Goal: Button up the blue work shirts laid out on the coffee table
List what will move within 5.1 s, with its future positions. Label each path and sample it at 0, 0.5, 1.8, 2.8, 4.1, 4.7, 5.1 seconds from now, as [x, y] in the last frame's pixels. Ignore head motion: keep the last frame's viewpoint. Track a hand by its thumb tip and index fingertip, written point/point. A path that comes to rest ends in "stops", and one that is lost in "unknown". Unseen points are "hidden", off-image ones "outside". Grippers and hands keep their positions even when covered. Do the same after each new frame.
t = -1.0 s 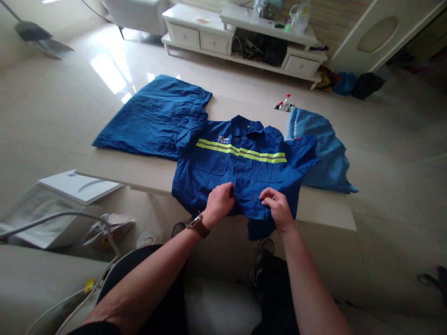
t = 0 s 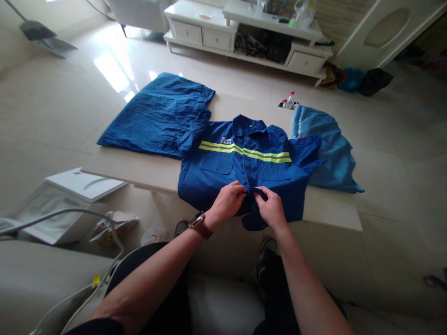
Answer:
dark blue work shirt with yellow reflective stripes: [243, 169] [242, 172] [242, 177] [240, 179] [242, 183] stops
left hand: [244, 194]/[248, 196] [236, 209]/[233, 209] [242, 194]/[246, 193] [243, 194]/[237, 192] [240, 195]/[247, 193] stops
right hand: [255, 192]/[251, 191] [260, 198]/[260, 201] [250, 195]/[248, 196] [257, 197]/[259, 202] [253, 195]/[251, 191] stops

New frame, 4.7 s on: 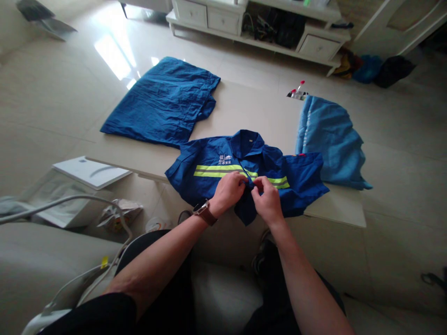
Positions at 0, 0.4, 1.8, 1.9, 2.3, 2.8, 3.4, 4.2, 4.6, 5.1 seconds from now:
dark blue work shirt with yellow reflective stripes: [246, 175] [246, 175] [248, 179] [249, 179] [251, 181] [251, 181] [250, 183] [248, 202] [270, 255] [273, 119]
left hand: [241, 183]/[249, 183] [242, 184]/[250, 185] [242, 180]/[247, 179] [246, 183]/[250, 181] [251, 181]/[255, 182] [251, 182]/[254, 187] [243, 181]/[244, 181] [180, 180]/[180, 182] [135, 192]/[135, 196] outside
right hand: [255, 187]/[252, 183] [260, 184]/[256, 182] [262, 186]/[262, 178] [256, 187]/[256, 180] [259, 183]/[255, 182] [256, 183]/[257, 186] [259, 180]/[259, 184] [329, 205]/[327, 205] outside/[436, 267] outside

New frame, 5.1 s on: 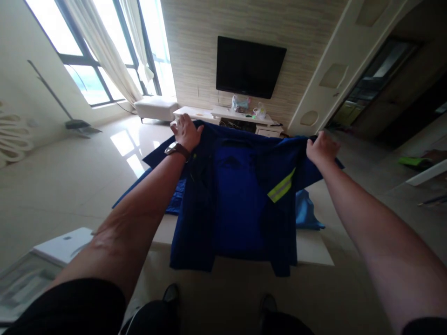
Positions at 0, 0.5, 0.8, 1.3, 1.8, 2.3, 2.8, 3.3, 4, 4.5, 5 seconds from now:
dark blue work shirt with yellow reflective stripes: [236, 194] [236, 213] stops
left hand: [203, 130]/[191, 123] [216, 258]/[217, 239] [208, 257]/[217, 245] [218, 232]/[217, 235] [225, 234]/[228, 228] [225, 234]/[228, 233] [229, 240]/[235, 239] [230, 240]/[235, 240] [238, 238]/[234, 240] stops
right hand: [308, 142]/[314, 139] [274, 258]/[271, 240] [282, 255]/[275, 247] [254, 230]/[255, 232] [246, 226]/[247, 229] [245, 230]/[244, 232] [239, 233]/[240, 236] [237, 236]/[237, 238] [237, 234]/[237, 237] [237, 235]/[238, 236] [238, 236]/[240, 240]

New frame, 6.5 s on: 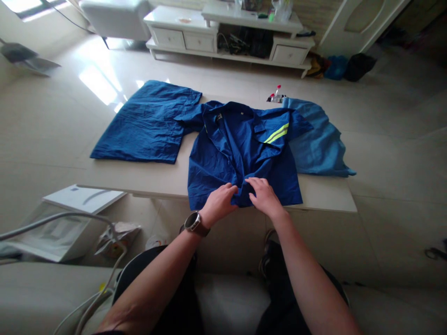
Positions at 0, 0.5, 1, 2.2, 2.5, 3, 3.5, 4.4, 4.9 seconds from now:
dark blue work shirt with yellow reflective stripes: [242, 156] [244, 158] [243, 159] [239, 165] stops
left hand: [234, 205]/[238, 196] [236, 211]/[240, 215] [236, 215]/[240, 219] [232, 196]/[232, 194] [237, 188]/[238, 187] [238, 186]/[241, 185] [239, 187]/[241, 186] [244, 186]/[240, 183] [241, 189]/[238, 181]
right hand: [252, 192]/[244, 179] [253, 191]/[255, 191] [260, 184]/[261, 181] [245, 187]/[247, 187] [249, 188]/[246, 186] [244, 186]/[244, 185] [243, 187]/[242, 187] [244, 186]/[242, 186] [245, 183]/[245, 186]

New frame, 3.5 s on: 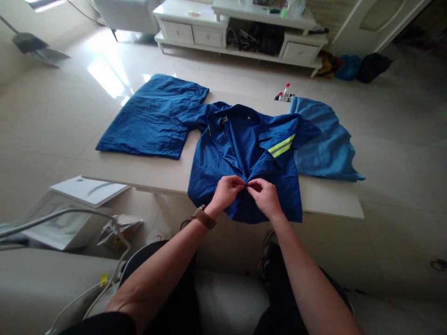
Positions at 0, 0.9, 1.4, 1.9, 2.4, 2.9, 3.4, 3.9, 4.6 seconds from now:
left hand: [244, 186]/[246, 186] [249, 186]/[244, 183] [245, 188]/[243, 181] [243, 196]/[243, 187] [236, 205]/[237, 200] [240, 185]/[243, 186] [246, 191]/[246, 194] [233, 187]/[237, 186] [240, 176]/[237, 173]
right hand: [247, 187]/[246, 187] [248, 186]/[246, 186] [249, 183]/[250, 186] [254, 183]/[260, 185] [253, 185]/[261, 177] [254, 186]/[251, 183] [253, 180]/[255, 184] [258, 183]/[258, 181] [254, 182]/[254, 181]

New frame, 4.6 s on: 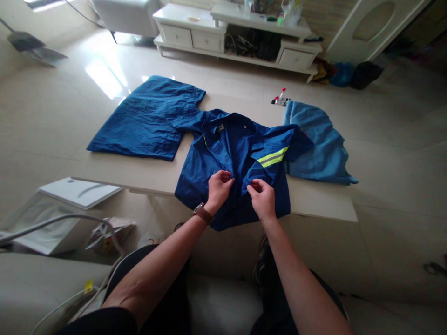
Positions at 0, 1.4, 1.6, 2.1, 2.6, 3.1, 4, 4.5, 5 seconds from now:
left hand: [234, 179]/[232, 176] [232, 188]/[237, 184] [231, 188]/[238, 185] [235, 189]/[235, 184] [242, 189]/[238, 186] [240, 188]/[237, 182] [236, 192]/[233, 182] [232, 180]/[228, 180] [227, 175]/[221, 175]
right hand: [248, 184]/[248, 184] [240, 187]/[239, 190] [239, 188]/[237, 191] [242, 188]/[239, 188] [244, 189]/[242, 190] [244, 187]/[244, 190] [257, 185]/[268, 180] [270, 176]/[274, 176] [289, 175]/[285, 179]

